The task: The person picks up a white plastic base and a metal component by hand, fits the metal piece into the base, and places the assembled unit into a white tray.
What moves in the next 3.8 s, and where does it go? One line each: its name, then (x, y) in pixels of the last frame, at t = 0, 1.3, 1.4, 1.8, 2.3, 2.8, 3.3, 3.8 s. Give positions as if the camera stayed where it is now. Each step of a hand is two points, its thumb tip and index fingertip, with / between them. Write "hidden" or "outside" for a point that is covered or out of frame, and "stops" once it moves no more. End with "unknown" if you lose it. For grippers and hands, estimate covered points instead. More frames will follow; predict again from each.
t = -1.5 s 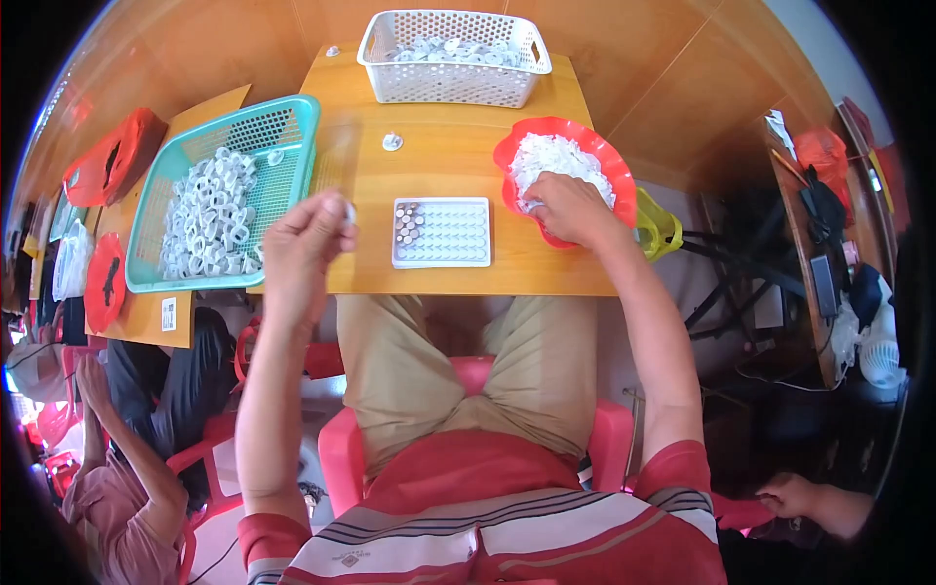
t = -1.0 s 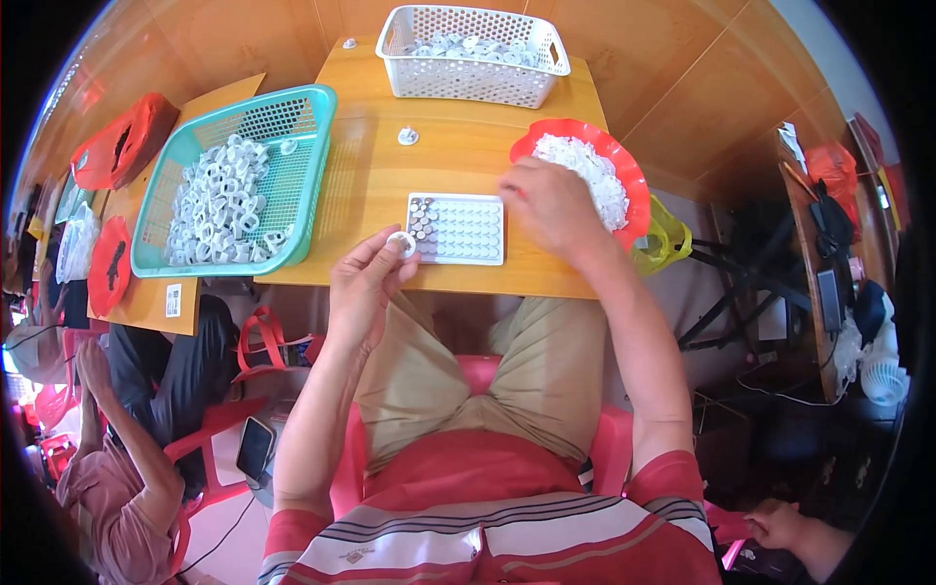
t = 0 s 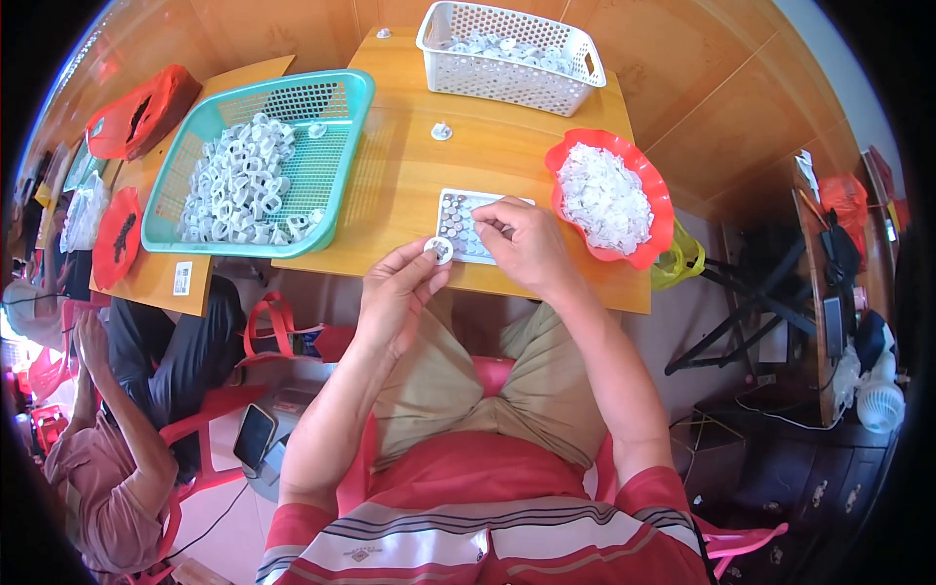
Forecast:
white round plastic base: (439, 250) (458, 261) (460, 263) (466, 273) (471, 280) (468, 276) (464, 274) (458, 271)
small silver button cell: (475, 221) hidden hidden hidden hidden hidden hidden (476, 252)
left hand: (428, 254)/(434, 240) (456, 271)/(459, 257) (456, 273)/(460, 259) (464, 279)/(470, 266) (467, 282)/(474, 269) (459, 271)/(468, 261) (453, 269)/(465, 260) (455, 269)/(460, 254)
right hand: (481, 226)/(480, 219) (469, 281)/(468, 272) (466, 283)/(463, 272) (479, 273)/(471, 258) (479, 279)/(478, 270) (474, 276)/(471, 268) (471, 276)/(468, 267) (480, 251)/(478, 244)

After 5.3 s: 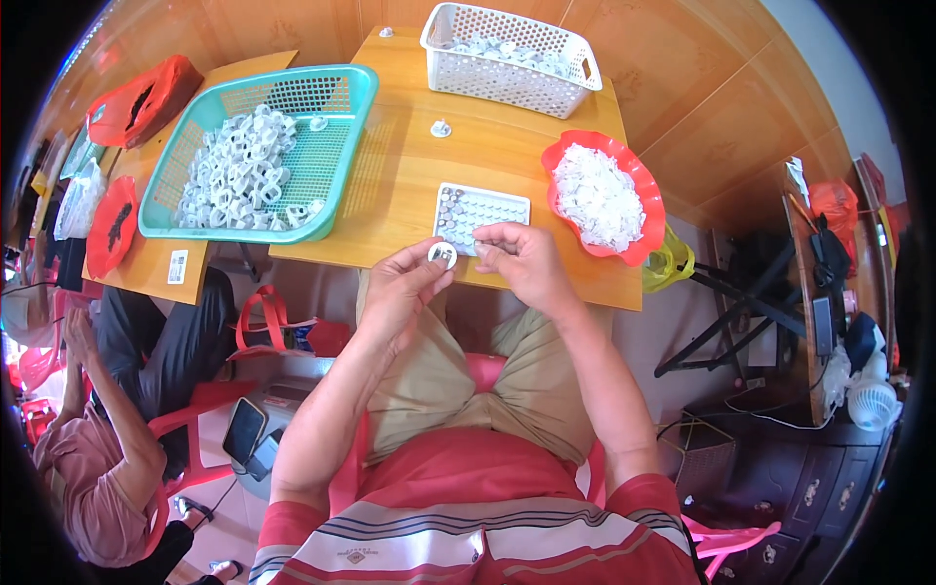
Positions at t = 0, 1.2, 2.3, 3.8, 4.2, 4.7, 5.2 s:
white round plastic base: (442, 256) (449, 255) (453, 265) (465, 265) (467, 266) (477, 267) (483, 269)
small silver button cell: (478, 246) (453, 251) hidden hidden hidden hidden hidden
left hand: (441, 260)/(442, 242) (451, 264)/(452, 249) (454, 275)/(459, 255) (457, 268)/(461, 252) (458, 271)/(463, 255) (469, 284)/(468, 272) (475, 287)/(474, 276)
right hand: (481, 246)/(472, 238) (469, 267)/(463, 259) (468, 268)/(466, 260) (469, 270)/(468, 257) (470, 271)/(470, 261) (485, 277)/(486, 269) (490, 280)/(493, 273)

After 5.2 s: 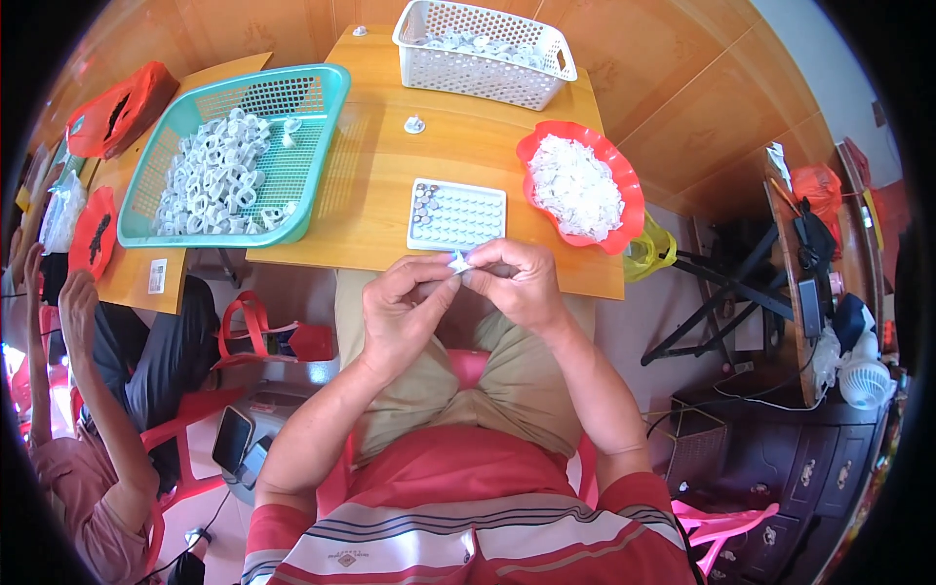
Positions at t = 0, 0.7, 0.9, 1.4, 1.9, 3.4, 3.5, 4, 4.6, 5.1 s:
white round plastic base: (459, 263) (444, 269) (433, 263) (446, 272) (451, 274) (459, 271) stops
small white plastic insert: hidden hidden hidden hidden (562, 196) (502, 255) (501, 255) (492, 256) (478, 263) (467, 271)
left hand: (452, 282)/(451, 271) (437, 277)/(440, 258) (428, 266)/(430, 248) (444, 269)/(443, 258) (450, 270)/(449, 261) stops
right hand: (467, 274)/(470, 267) (460, 275)/(458, 266) (533, 219)/(534, 209) (558, 214)/(557, 203) (565, 202)/(566, 200) (503, 256)/(505, 258) (502, 256)/(503, 258) (498, 257)/(488, 251) (489, 263)/(481, 256) (477, 269)/(473, 262)

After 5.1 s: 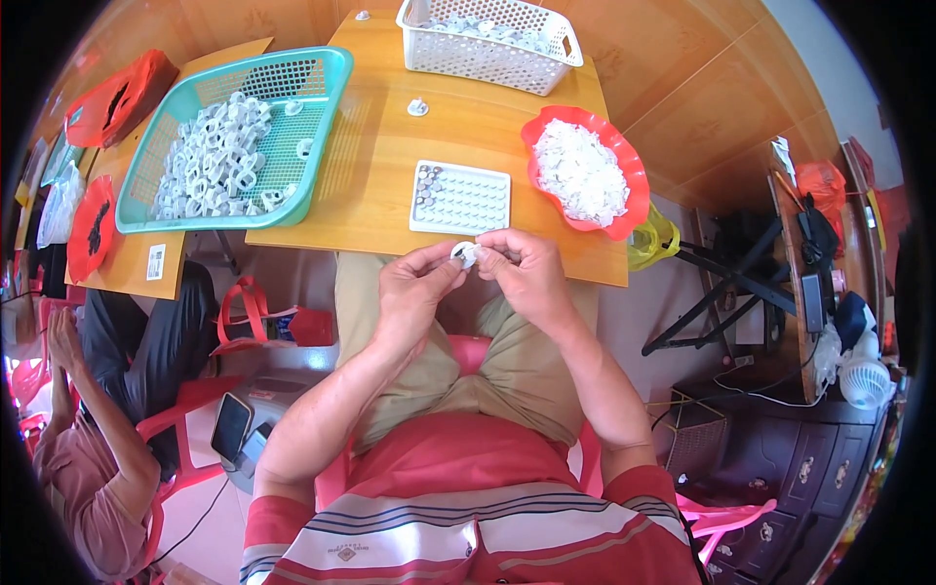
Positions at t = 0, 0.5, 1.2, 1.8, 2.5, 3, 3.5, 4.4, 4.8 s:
white round plastic base: (304, 148) (304, 148) (304, 148) (304, 148) (304, 148) (304, 148) (306, 148) (297, 121) (396, 209)
left hand: (456, 260)/(458, 245) (459, 265)/(459, 246) (461, 268)/(461, 251) (455, 255)/(455, 242) (469, 13)/(461, 1) (284, 132)/(284, 116) (302, 159)/(312, 148) (297, 127)/(297, 119) (388, 209)/(387, 196)
right hand: (480, 252)/(477, 245) (472, 258)/(473, 252) (474, 255)/(475, 257) (485, 254)/(476, 250) (490, 270)/(484, 263) (476, 285)/(471, 277) (481, 283)/(473, 276) (513, 238)/(508, 232) (480, 213)/(482, 201)

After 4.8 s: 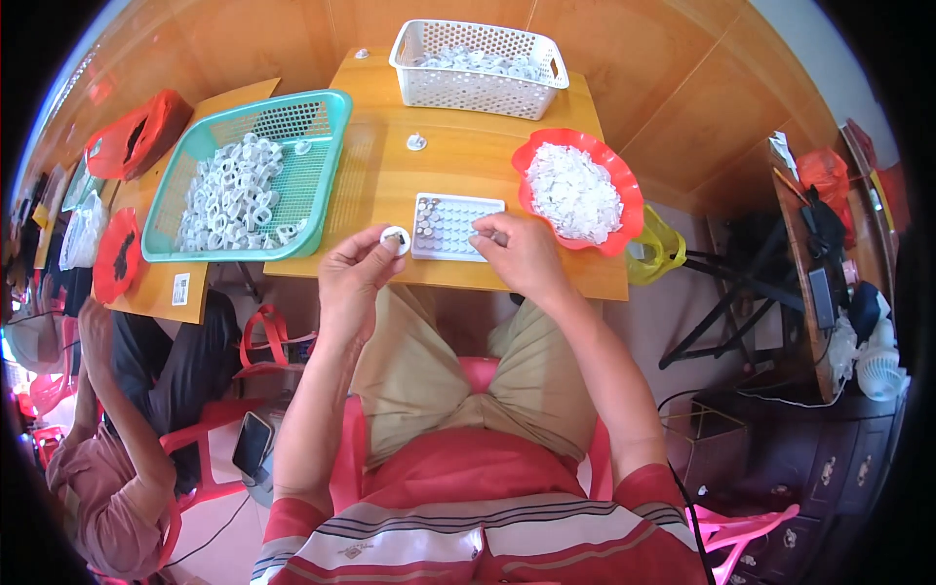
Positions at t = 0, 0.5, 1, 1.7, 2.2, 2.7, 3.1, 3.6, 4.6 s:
white round plastic base: (395, 240) (406, 249) (407, 249) (419, 257) (429, 264) stops
left hand: (390, 240)/(390, 228) (400, 255)/(402, 239) (402, 259)/(405, 242) (415, 265)/(413, 249) (426, 273)/(426, 253) (428, 275)/(424, 252) (427, 275)/(423, 252) (430, 275)/(426, 253) (431, 275)/(431, 255)
right hand: (478, 239)/(480, 228) (445, 222)/(444, 219) (456, 221)/(459, 221) (441, 255)/(439, 244) (441, 251)/(439, 240) (451, 245)/(447, 239) (453, 249)/(449, 244) (453, 256)/(447, 249) (451, 268)/(450, 262)

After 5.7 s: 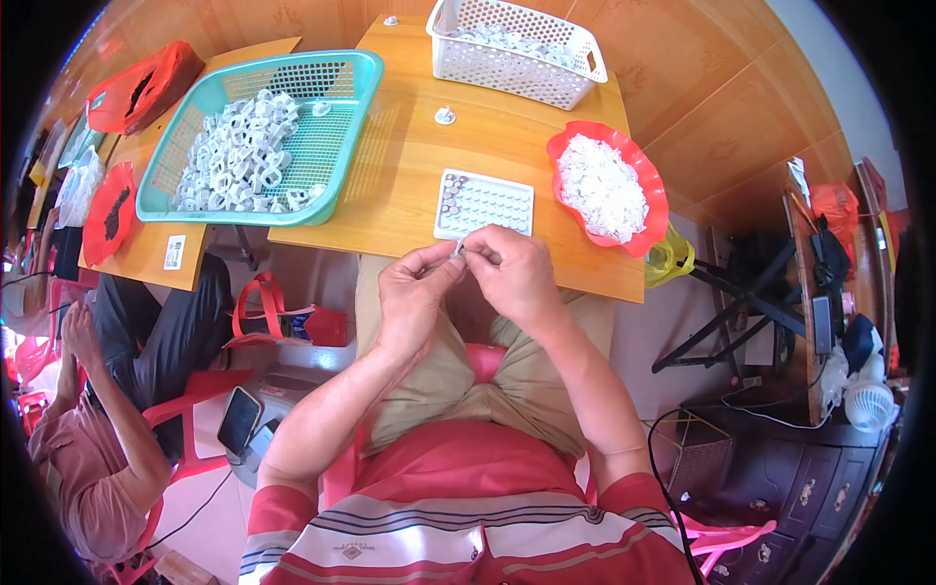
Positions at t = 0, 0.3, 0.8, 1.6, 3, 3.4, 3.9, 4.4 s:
white round plastic base: (459, 250) (471, 254) (454, 244) (441, 240) stops
small silver button cell: hidden hidden hidden (452, 208) (461, 227) (454, 234) (451, 240) hidden
left hand: (457, 261)/(453, 245) (462, 263)/(462, 249) (441, 250)/(444, 238) (428, 243)/(430, 234) (435, 247)/(435, 235) (439, 248)/(440, 237) stops
right hand: (472, 254)/(473, 246) (478, 255)/(480, 242) (475, 231)/(475, 224) (457, 215)/(462, 210) (468, 233)/(466, 223) (466, 243)/(463, 234) (465, 249)/(463, 241) (461, 248)/(459, 242)

